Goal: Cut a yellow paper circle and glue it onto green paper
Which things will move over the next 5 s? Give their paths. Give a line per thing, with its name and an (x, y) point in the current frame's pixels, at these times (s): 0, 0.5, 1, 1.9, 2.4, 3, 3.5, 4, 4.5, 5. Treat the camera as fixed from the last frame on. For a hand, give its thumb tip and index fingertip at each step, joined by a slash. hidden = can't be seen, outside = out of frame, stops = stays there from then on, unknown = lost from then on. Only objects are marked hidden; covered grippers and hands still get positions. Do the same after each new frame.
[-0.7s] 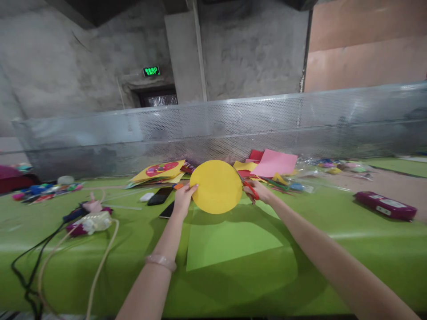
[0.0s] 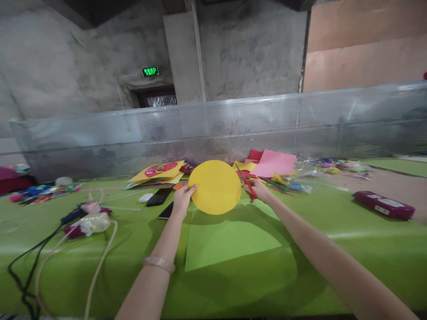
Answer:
yellow paper circle: (215, 188) (225, 205) (228, 200) (221, 192) (224, 194) (224, 194) (223, 198) stops
red-handled scissors: (250, 188) (257, 162) (255, 175) (254, 190) (253, 193) stops
left hand: (194, 184)/(195, 182) (205, 185)/(207, 184) (216, 188)/(217, 185) (212, 181)/(214, 182) (213, 184)/(215, 184) (214, 183)/(215, 188) stops
right hand: (242, 183)/(241, 182) (248, 163)/(248, 167) (245, 178)/(249, 182) (250, 194)/(256, 197) (248, 198)/(251, 202) (252, 199)/(252, 202) (253, 200)/(252, 203) (252, 200)/(254, 202) stops

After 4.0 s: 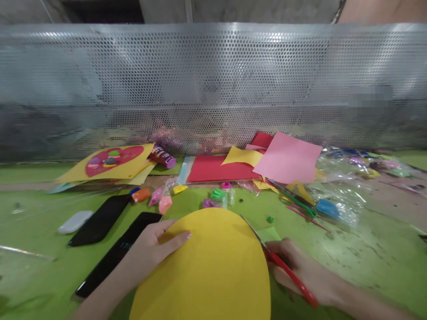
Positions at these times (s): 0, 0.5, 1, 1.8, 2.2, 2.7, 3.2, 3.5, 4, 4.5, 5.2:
yellow paper circle: (209, 268) (207, 271) (206, 271) (205, 275) (204, 273) (204, 274) (202, 275) (203, 278) (205, 281) stops
left hand: (194, 232)/(196, 227) (193, 232)/(196, 229) (193, 232)/(195, 229) (191, 237)/(196, 232) (193, 238)/(198, 234) (192, 238)/(198, 233) (192, 238)/(196, 234) (194, 239)/(197, 237) (195, 243)/(197, 243) (196, 244)/(197, 246) (195, 249)/(197, 250)
right hand: (272, 272)/(274, 275) (271, 273)/(276, 275) (272, 271)/(279, 275) (271, 274)/(280, 276) (275, 277)/(280, 276) (275, 276)/(281, 276) (279, 274)/(285, 278) (276, 275)/(284, 275) (278, 281)/(284, 279) (278, 277)/(285, 279) (276, 272)/(287, 277)

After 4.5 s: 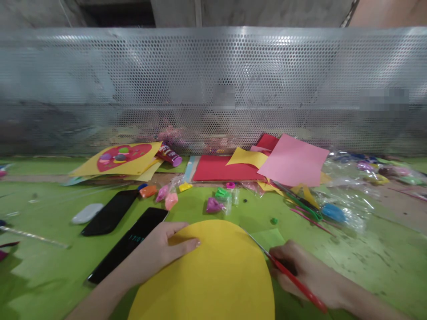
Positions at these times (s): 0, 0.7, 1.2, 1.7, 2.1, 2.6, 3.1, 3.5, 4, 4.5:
yellow paper circle: (210, 276) (210, 278) (211, 280) (211, 281) (209, 281) (210, 286) (209, 287) (209, 288) (210, 291) (211, 292)
left hand: (203, 240)/(203, 242) (202, 244)/(203, 246) (205, 247)/(203, 254) (205, 248)/(203, 254) (204, 248)/(203, 253) (205, 252)/(202, 257) (205, 253)/(201, 260) (205, 254)/(200, 261) (206, 258)/(200, 264) (205, 259)/(199, 267)
right hand: (282, 277)/(289, 279) (280, 272)/(291, 277) (282, 279)/(290, 283) (283, 280)/(291, 284) (286, 276)/(292, 282) (281, 280)/(293, 285) (283, 282)/(293, 284) (292, 281)/(296, 285) (280, 279)/(295, 279) (286, 283)/(293, 284)

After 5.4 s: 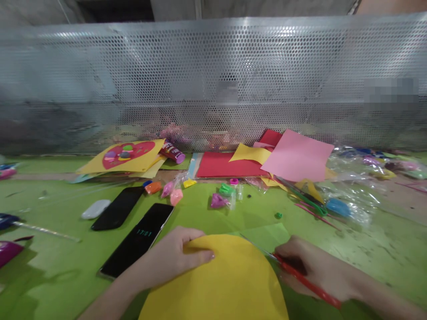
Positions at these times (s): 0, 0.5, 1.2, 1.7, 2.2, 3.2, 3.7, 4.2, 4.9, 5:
yellow paper circle: (218, 284) (218, 284) (216, 286) (217, 288) (217, 289) (217, 289) (218, 291) stops
left hand: (213, 252)/(202, 261) (213, 253)/(205, 260) (212, 253)/(200, 261) (215, 257)/(204, 264) (215, 256)/(200, 263) (214, 258)/(202, 264) (216, 261)/(210, 266) (218, 261)/(207, 270) stops
right hand: (286, 276)/(302, 276) (291, 276)/(301, 279) (299, 275)/(302, 283) (289, 276)/(301, 276) (294, 279)/(302, 283) (296, 277)/(302, 281) (293, 280)/(300, 282) (295, 283)/(303, 284) stops

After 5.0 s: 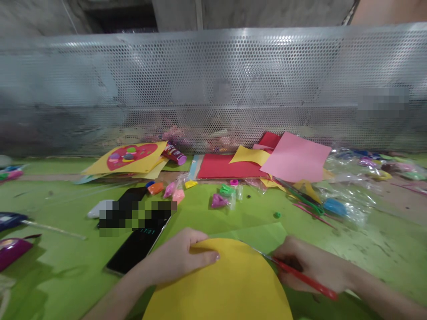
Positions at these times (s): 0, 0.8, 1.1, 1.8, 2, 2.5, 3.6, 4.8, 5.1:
yellow paper circle: (220, 286) (218, 287) (219, 288) (219, 290) (219, 290) (219, 291) (218, 293) (217, 299) (217, 299)
red-handled scissors: (282, 265) (281, 265) (281, 263) (281, 268) (281, 267) (282, 268) (282, 273) (281, 276) (281, 276)
left hand: (218, 254)/(206, 266) (217, 257)/(205, 266) (217, 258)/(206, 268) (220, 259)/(211, 269) (219, 259)/(209, 269) (218, 259)/(206, 268) (219, 265)/(211, 273) (223, 273)/(209, 280) (222, 275)/(208, 281)
right hand: (291, 277)/(299, 277) (288, 279)/(295, 286) (286, 276)/(298, 281) (290, 279)/(298, 280) (290, 279)/(299, 280) (291, 278)/(298, 281) (290, 281)/(297, 284) stops

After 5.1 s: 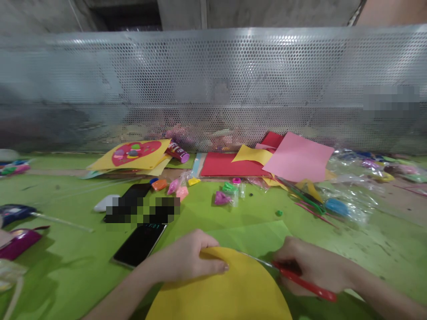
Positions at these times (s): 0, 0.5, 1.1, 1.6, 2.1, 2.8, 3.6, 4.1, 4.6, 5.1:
yellow paper circle: (222, 291) (222, 286) (230, 270) (228, 247) (231, 252) (234, 257) stops
red-handled scissors: (283, 271) (274, 256) (275, 240) (288, 224) (289, 230) (286, 240) stops
left hand: (226, 267)/(212, 273) (227, 271)/(218, 274) (223, 249)/(221, 241) (208, 213)/(205, 219) (212, 217)/(213, 219) (218, 226)/(215, 231) stops
right hand: (294, 279)/(301, 280) (269, 269)/(286, 273) (261, 252)/(278, 257) (275, 235)/(287, 240) (283, 239)/(290, 240) (291, 251)/(297, 251) (294, 254)/(299, 253) stops

